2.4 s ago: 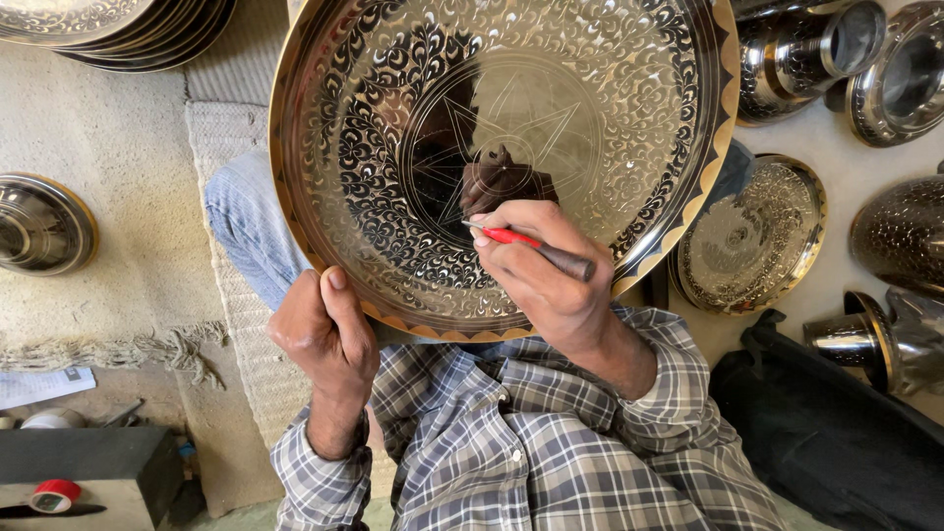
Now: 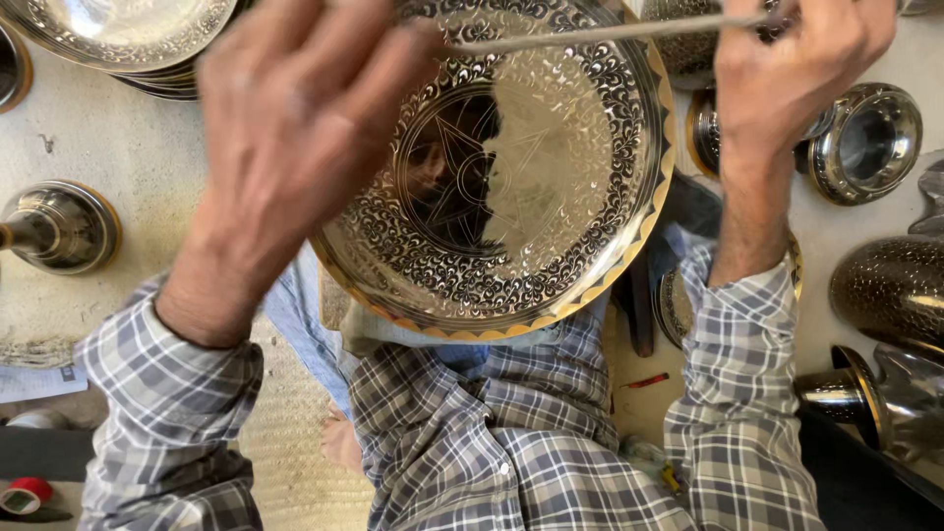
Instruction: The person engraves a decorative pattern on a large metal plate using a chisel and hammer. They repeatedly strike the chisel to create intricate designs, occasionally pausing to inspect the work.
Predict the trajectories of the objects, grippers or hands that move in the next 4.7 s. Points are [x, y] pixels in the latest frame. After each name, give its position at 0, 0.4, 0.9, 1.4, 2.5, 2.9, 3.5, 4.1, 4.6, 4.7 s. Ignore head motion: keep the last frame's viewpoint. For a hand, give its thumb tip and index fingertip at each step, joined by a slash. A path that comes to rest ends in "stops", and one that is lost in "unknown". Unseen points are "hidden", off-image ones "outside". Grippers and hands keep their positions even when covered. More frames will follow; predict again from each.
metal chisel with red band: hidden hidden hidden hidden [449, 207] [521, 187] [575, 212] [583, 254] [582, 265] [582, 253]
dark wooden mallet bar: [636, 299] [636, 299] [636, 299] [636, 299] [636, 299] [636, 301] [783, 292] [739, 322] [725, 347] [740, 304]
twisted beige rope: [597, 34] [517, 68] [524, 54] [527, 71] [541, 112] stops
left hand: [445, 70]/[426, 57] [350, 46]/[329, 22] unknown

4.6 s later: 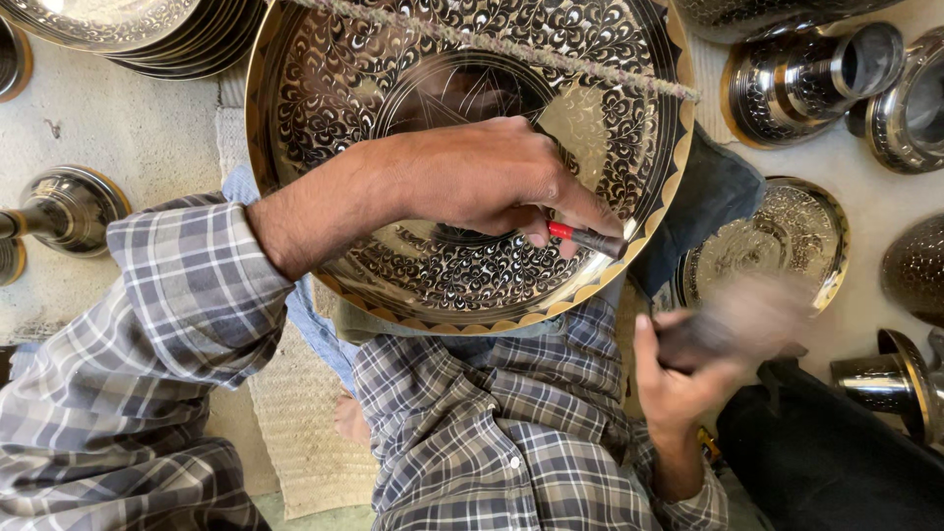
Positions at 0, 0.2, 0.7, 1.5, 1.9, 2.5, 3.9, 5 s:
metal chisel with red band: [572, 235] [571, 221] [529, 170] [537, 175] [554, 186] [574, 247] [509, 180] [567, 224]
dark wooden mallet bar: [730, 324] [748, 274] [651, 165] [728, 123] [823, 246] [699, 295] [630, 123] [754, 228]
left hand: [552, 248]/[629, 231] [564, 239]/[627, 216] [516, 181]/[543, 131] [535, 186]/[552, 130] [544, 204]/[582, 143] [547, 249]/[615, 240] [502, 196]/[514, 147] [542, 230]/[597, 202]
right hand: [650, 314]/[753, 303] [658, 301]/[763, 281] [724, 232]/[727, 155] [730, 222]/[807, 105] [735, 257]/[819, 208] [636, 300]/[745, 278] [694, 235]/[711, 113] [671, 289]/[780, 243]

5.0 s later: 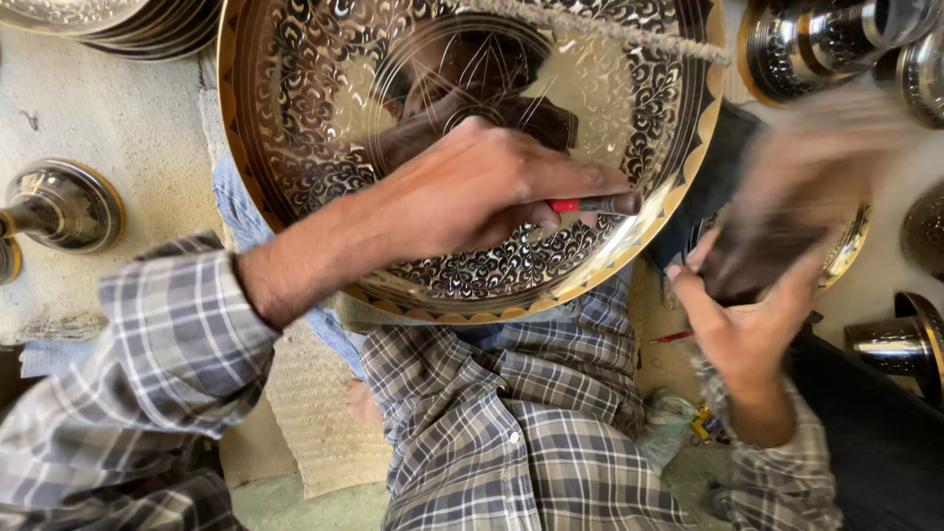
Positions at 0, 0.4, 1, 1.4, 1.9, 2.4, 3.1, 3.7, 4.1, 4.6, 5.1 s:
metal chisel with red band: [578, 205] [577, 239] [568, 236] [544, 182] [467, 179] [514, 176] [566, 226] [559, 207] [559, 230] [556, 225] [516, 185]
dark wooden mallet bar: [789, 207] [712, 291] [708, 278] [690, 170] [598, 90] [642, 114] [668, 226] [677, 258] [786, 317] [659, 257] [715, 136]
left hand: [551, 212]/[610, 180] [555, 246]/[635, 236] [552, 240]/[621, 233] [507, 186]/[560, 150] [480, 189]/[461, 147] [516, 192]/[520, 137] [548, 231]/[616, 212] [538, 212]/[610, 185] [541, 238]/[609, 217] [514, 208]/[594, 212] [496, 196]/[530, 149]
right hand: [687, 266]/[808, 216] [635, 282]/[704, 270] [642, 263]/[770, 255] [689, 239]/[760, 160] [715, 195]/[680, 55] [713, 170]/[723, 81] [664, 284]/[715, 237] [625, 292]/[706, 247] [664, 299]/[826, 312] [635, 297]/[686, 274] [703, 229]/[745, 140]

